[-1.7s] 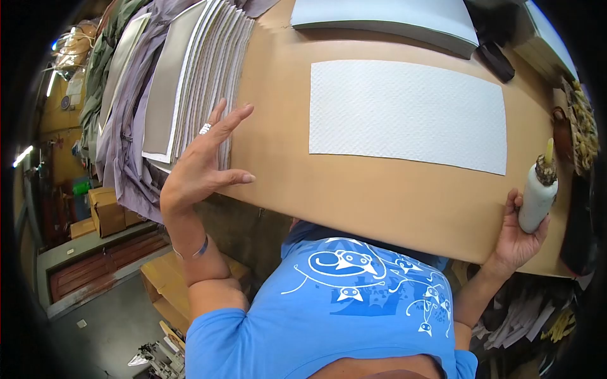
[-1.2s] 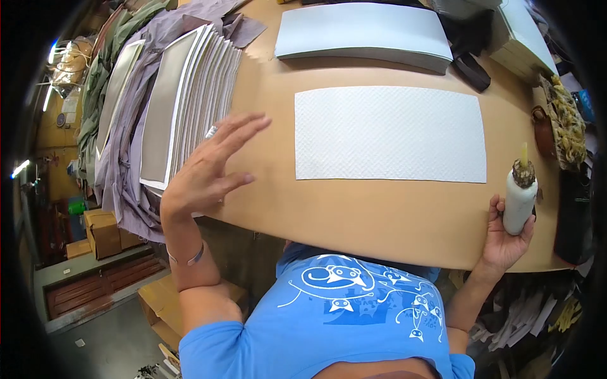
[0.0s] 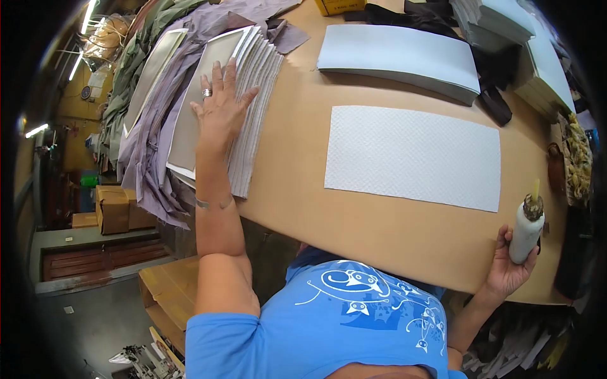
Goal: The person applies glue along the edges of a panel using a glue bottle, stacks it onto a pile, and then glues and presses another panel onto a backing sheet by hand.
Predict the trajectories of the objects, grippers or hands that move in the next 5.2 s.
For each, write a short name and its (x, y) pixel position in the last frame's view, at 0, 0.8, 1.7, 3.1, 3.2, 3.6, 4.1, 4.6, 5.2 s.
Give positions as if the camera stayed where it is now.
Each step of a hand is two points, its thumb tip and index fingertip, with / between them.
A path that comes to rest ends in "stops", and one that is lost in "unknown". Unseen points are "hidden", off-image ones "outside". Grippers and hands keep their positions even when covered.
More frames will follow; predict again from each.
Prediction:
white glue bottle: (526, 230) hidden (523, 229) (504, 164) (494, 143) (340, 72) (248, 88) (233, 92) (233, 97)
grey panel with glued white border: (152, 78) (152, 78) (152, 78) (136, 91) (135, 91) (176, 97) (175, 100) stops
left hand: (256, 88)/(230, 62) (421, 78)/(420, 46) (410, 63)/(408, 34) (163, 49)/(159, 33) (159, 50)/(154, 33) (194, 110)/(197, 98) (188, 147)/(191, 122) (224, 146)/(213, 129) (217, 144)/(210, 120)

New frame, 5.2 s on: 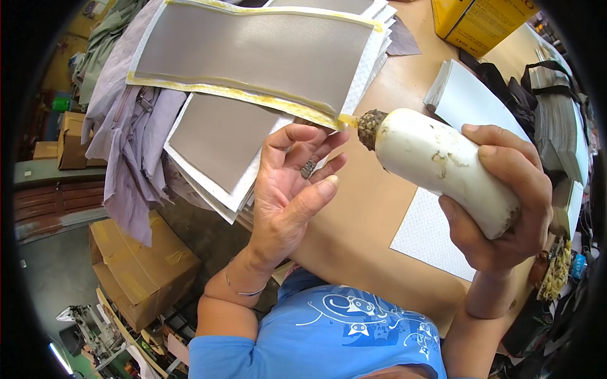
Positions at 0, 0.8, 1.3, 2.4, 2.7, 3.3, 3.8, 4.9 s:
white glue bottle: (440, 165) (461, 171) (466, 175) (509, 222) (513, 227) (513, 238) (512, 234) (504, 222)
grey panel with glued white border: (251, 55) (255, 55) (256, 56) (251, 52) (251, 52) (251, 52) (251, 47) (196, 6)
left hand: (333, 183)/(313, 122) (333, 184)/(311, 123) (335, 186)/(314, 123) (353, 244)/(360, 227) (263, 202)/(245, 185) (112, 40)/(115, 26) (154, 20)/outside unknown
right hand: (452, 196)/(492, 150) (471, 203)/(516, 155) (475, 214)/(520, 154) (537, 241)/(530, 195) (540, 247)/(532, 203) (538, 260)/(533, 213) (538, 255)/(533, 211) (528, 240)/(521, 201)

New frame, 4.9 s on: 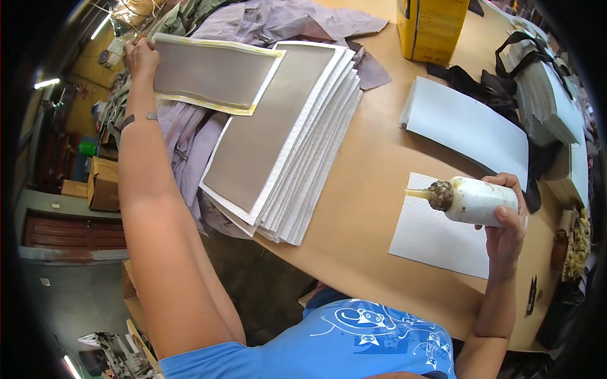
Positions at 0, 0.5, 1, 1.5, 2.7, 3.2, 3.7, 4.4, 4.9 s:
white glue bottle: (476, 201) (468, 199) (465, 202) (466, 204) (540, 185) (545, 285) (548, 271) (543, 273) (543, 264)
grey panel with glued white border: (209, 74) (189, 85) (190, 90) (276, 77) stops
pale blue rectangular sheet: (470, 128) (470, 128) (470, 128) (470, 128) (470, 128) (470, 128) (470, 128) (459, 220) (461, 220)
left hand: (148, 51)/(148, 44) (130, 84)/(127, 78) (220, 62)/(239, 60) (237, 59)/(243, 61) (405, 219)/(392, 217) (473, 230)/(476, 225) (512, 181)/(521, 167) (472, 256)/(481, 256) (477, 244)/(496, 239)
right hand: (502, 208)/(494, 178) (493, 204)/(486, 176) (490, 210)/(484, 180) (492, 210)/(485, 182) (571, 206)/(556, 172) (551, 301)/(556, 285) (555, 286)/(557, 275) (551, 287)/(552, 274) (543, 271)/(556, 262)

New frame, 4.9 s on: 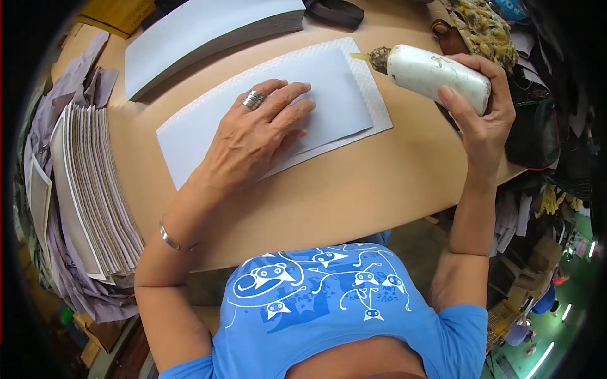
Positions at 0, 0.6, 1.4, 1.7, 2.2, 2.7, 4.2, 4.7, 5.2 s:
white glue bottle: (434, 78) (410, 64) (416, 80) (429, 109) (439, 136) (442, 157) (365, 196) (366, 186) (330, 204)
pale blue rectangular sheet: (264, 118) (264, 118) (266, 118) (267, 117) (267, 116) (269, 116) (269, 128) (273, 121) (276, 118)
left hand: (291, 130)/(308, 104) (298, 134)/(311, 106) (296, 133)/(311, 104) (301, 132)/(309, 106) (297, 130)/(310, 103) (299, 132)/(310, 106) (275, 117)/(298, 107) (295, 114)/(313, 94) (303, 106)/(317, 84)
right hand: (444, 88)/(461, 61) (418, 72)/(429, 44) (425, 91)/(438, 60) (437, 119)/(454, 91) (446, 147)/(465, 121) (447, 165)/(467, 141) (370, 210)/(398, 189) (375, 204)/(407, 179) (338, 220)/(360, 199)

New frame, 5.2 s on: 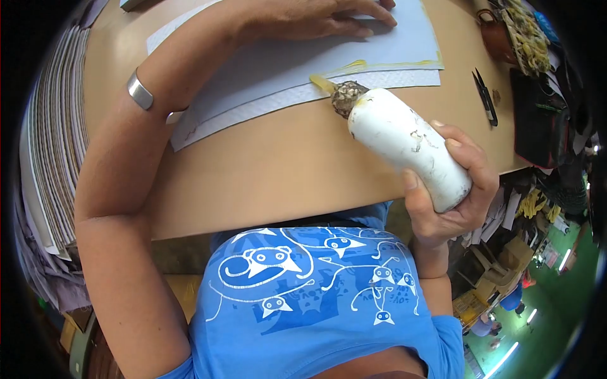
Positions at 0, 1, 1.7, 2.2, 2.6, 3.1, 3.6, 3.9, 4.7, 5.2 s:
white glue bottle: (406, 145) (294, 156) (450, 126) (445, 100) (448, 87) (490, 88) outside outside outside (268, 38)
pale blue rectangular sheet: (311, 45) (324, 43) (323, 40) (296, 28) (296, 28) (296, 28) (288, 15) (268, 17) (230, 17) (240, 20)
left hand: (364, 32)/(382, 16) (364, 31)/(371, 6) (372, 14)/(378, 4) (192, 83)/(202, 65) (172, 96)/(193, 112) (89, 123)/(89, 111) (171, 97)/(178, 70) (171, 99)/(176, 75) (157, 87)/(162, 63) (165, 52)/(179, 39)
right hand: (406, 170)/(458, 142) (313, 189)/(341, 146) (460, 147)/(493, 129) (481, 126)/(477, 95) (483, 109)/(480, 81) (518, 110)/(502, 82) outside outside (268, 1)/outside (309, 50)/outside

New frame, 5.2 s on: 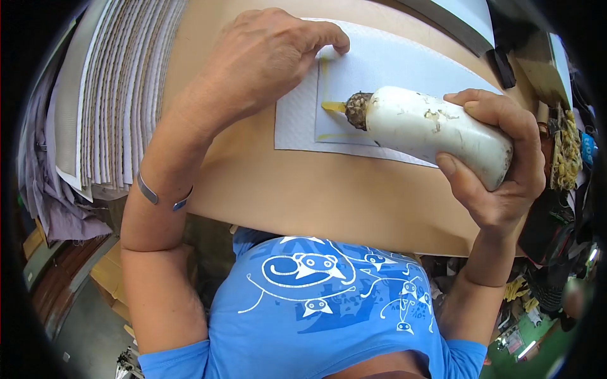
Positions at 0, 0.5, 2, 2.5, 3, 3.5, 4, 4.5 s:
white glue bottle: (433, 131) (429, 161) (528, 154) (526, 152) (504, 142) (487, 135) (467, 128) (405, 110)
pale blue rectangular sheet: (417, 95) (412, 96) (449, 115) (443, 113) (433, 107) (419, 104) (405, 102) (396, 105)
left hand: (315, 53)/(329, 47) (318, 52)/(329, 47) (319, 72)/(344, 65) (315, 71)/(343, 63) (311, 76)/(340, 67) (313, 95)/(356, 77) (300, 131)/(351, 102) (301, 137)/(341, 106)
right hand: (450, 154)/(475, 104) (439, 187)/(472, 137) (531, 164)/(545, 165) (527, 161)/(545, 163) (501, 157)/(531, 150) (482, 152)/(521, 141) (467, 148)/(508, 131) (407, 139)/(457, 101)

